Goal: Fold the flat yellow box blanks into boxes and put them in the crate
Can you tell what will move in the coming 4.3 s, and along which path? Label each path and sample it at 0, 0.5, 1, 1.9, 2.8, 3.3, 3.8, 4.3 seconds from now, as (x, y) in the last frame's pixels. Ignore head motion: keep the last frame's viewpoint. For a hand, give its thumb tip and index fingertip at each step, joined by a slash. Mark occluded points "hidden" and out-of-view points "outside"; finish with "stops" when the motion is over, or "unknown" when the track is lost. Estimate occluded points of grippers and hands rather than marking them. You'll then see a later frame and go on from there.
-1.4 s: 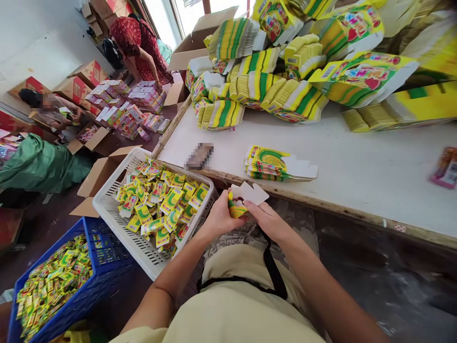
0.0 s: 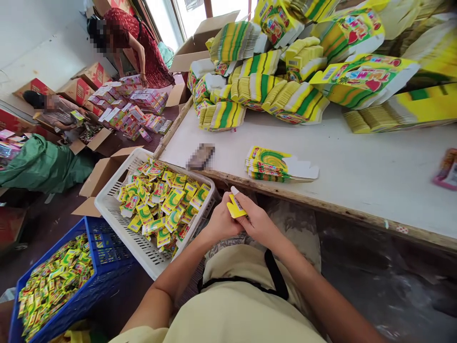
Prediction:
yellow box blank: (274, 159) (274, 159) (274, 159) (270, 160) (243, 174) (227, 189) (231, 186) (232, 198)
left hand: (243, 220)/(242, 207) (239, 215)/(235, 196) (241, 216)/(236, 189) (230, 204)/(227, 189) (247, 206)/(241, 184) (224, 185)/(230, 186) (237, 193)/(230, 184) (239, 198)/(224, 168)
right hand: (235, 213)/(229, 190) (241, 210)/(232, 195) (242, 212)/(235, 207) (275, 169)/(277, 158) (249, 189)/(261, 177) (232, 207)/(239, 194) (236, 203)/(238, 195) (245, 201)/(241, 202)

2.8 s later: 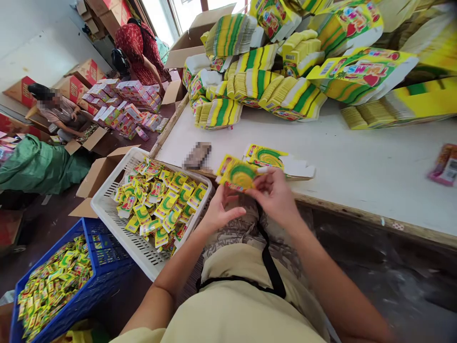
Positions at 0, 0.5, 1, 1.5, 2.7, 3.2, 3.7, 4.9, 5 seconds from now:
yellow box blank: (240, 174) (223, 190) (227, 187) (228, 199) (249, 204) (244, 205) (242, 199) hidden hidden
yellow box blank: (271, 157) (271, 157) (271, 157) (271, 157) (271, 157) (271, 157) (271, 157) (254, 165) (229, 188)
left hand: (244, 207)/(238, 183) (220, 186)/(226, 186) (234, 194)/(227, 184) (236, 199)/(220, 168) (252, 217)/(248, 193) (247, 218)/(243, 194) (240, 211)/(238, 192) (237, 204)/(229, 181) (231, 194)/(234, 178)
right hand: (246, 188)/(258, 176) (229, 208)/(236, 194) (233, 203)/(235, 195) (242, 201)/(238, 201) (251, 196)/(241, 182) (244, 213)/(238, 213) (243, 207)/(240, 199) (255, 180)/(267, 166) (239, 196)/(248, 179)

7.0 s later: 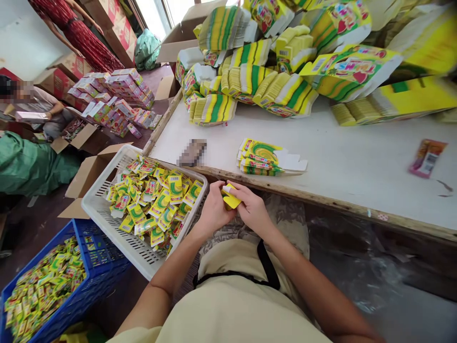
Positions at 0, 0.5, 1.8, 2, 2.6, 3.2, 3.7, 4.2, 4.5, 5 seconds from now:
yellow box blank: (231, 196) (231, 196) (203, 193) hidden hidden hidden hidden hidden hidden hidden
yellow box blank: (265, 152) (265, 152) (265, 152) (265, 152) (259, 150) (215, 186) (220, 187) (233, 196) (240, 201) (230, 196)
left hand: (233, 206)/(227, 185) (232, 208)/(232, 188) (203, 202)/(199, 183) (183, 196)/(166, 176) (234, 204)/(231, 184) (221, 178)/(221, 183) (227, 186)/(222, 189) (236, 216)/(230, 181) (235, 212)/(232, 185) (231, 207)/(231, 188)
right hand: (236, 199)/(223, 187) (233, 202)/(224, 193) (253, 174)/(255, 160) (268, 157)/(271, 152) (266, 159)/(275, 151) (218, 213)/(226, 194) (227, 199)/(230, 200) (235, 203)/(228, 205) (235, 193)/(235, 175) (225, 204)/(222, 180)

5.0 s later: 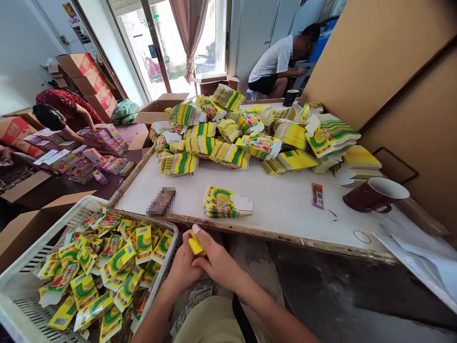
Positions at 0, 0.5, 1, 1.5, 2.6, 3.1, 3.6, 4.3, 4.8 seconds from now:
yellow box blank: (222, 198) (222, 198) (222, 198) (222, 198) (220, 200) (182, 227) (181, 232) (209, 227) (207, 242)
left hand: (202, 257)/(200, 236) (195, 255)/(194, 236) (194, 252)/(188, 234) (173, 251)/(169, 238) (195, 250)/(197, 235) (176, 220)/(187, 216) unknown
right hand: (195, 255)/(191, 229) (203, 254)/(194, 240) (201, 247)/(201, 223) (229, 203)/(228, 196) (228, 208)/(226, 200) (194, 248)/(194, 231) (189, 262)/(190, 248) (216, 226)/(208, 232) (209, 229)/(204, 217)

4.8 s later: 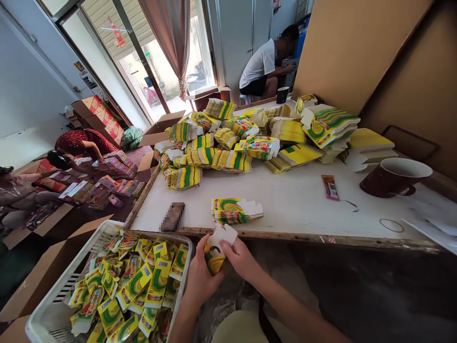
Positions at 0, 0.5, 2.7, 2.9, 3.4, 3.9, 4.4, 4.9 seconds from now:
yellow box blank: (231, 206) (231, 206) (202, 243) (202, 244) (212, 256) (219, 259) stops
left hand: (221, 267)/(209, 237) (219, 267)/(215, 248) unknown
right hand: (219, 239)/(214, 227) (215, 264)/(201, 247) (207, 260)/(207, 250) (216, 249)/(213, 250) (217, 250)/(218, 226) (218, 247)/(211, 239) (217, 270)/(206, 263) (221, 274)/(212, 268)

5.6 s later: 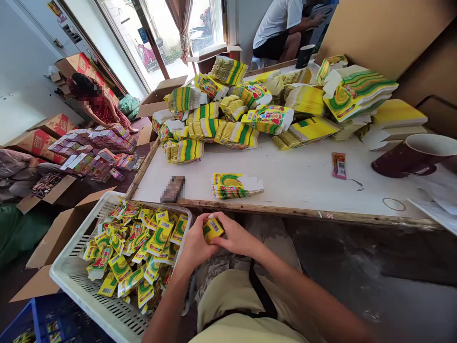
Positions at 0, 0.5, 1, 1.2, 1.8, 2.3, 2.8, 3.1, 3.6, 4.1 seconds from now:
yellow box blank: (231, 181) (231, 181) (231, 181) (231, 181) (229, 176) (229, 179) (202, 207) (194, 211) (201, 216) (210, 216)
left hand: (212, 242)/(211, 216) (192, 229)/(186, 216) (222, 231)/(219, 215) (222, 231)/(220, 217) (225, 233)/(222, 221) (227, 235)/(225, 223) (206, 214)/(206, 197) (184, 207)/(195, 204) (204, 215)/(204, 217) (222, 237)/(212, 211)
right hand: (212, 240)/(207, 222) (236, 190)/(235, 179) (235, 197)/(231, 188) (237, 194)/(233, 186) (239, 178)/(234, 169) (240, 191)/(235, 182) (219, 217)/(214, 200) (203, 238)/(204, 218) (213, 221)/(218, 222) (216, 223)/(209, 225)

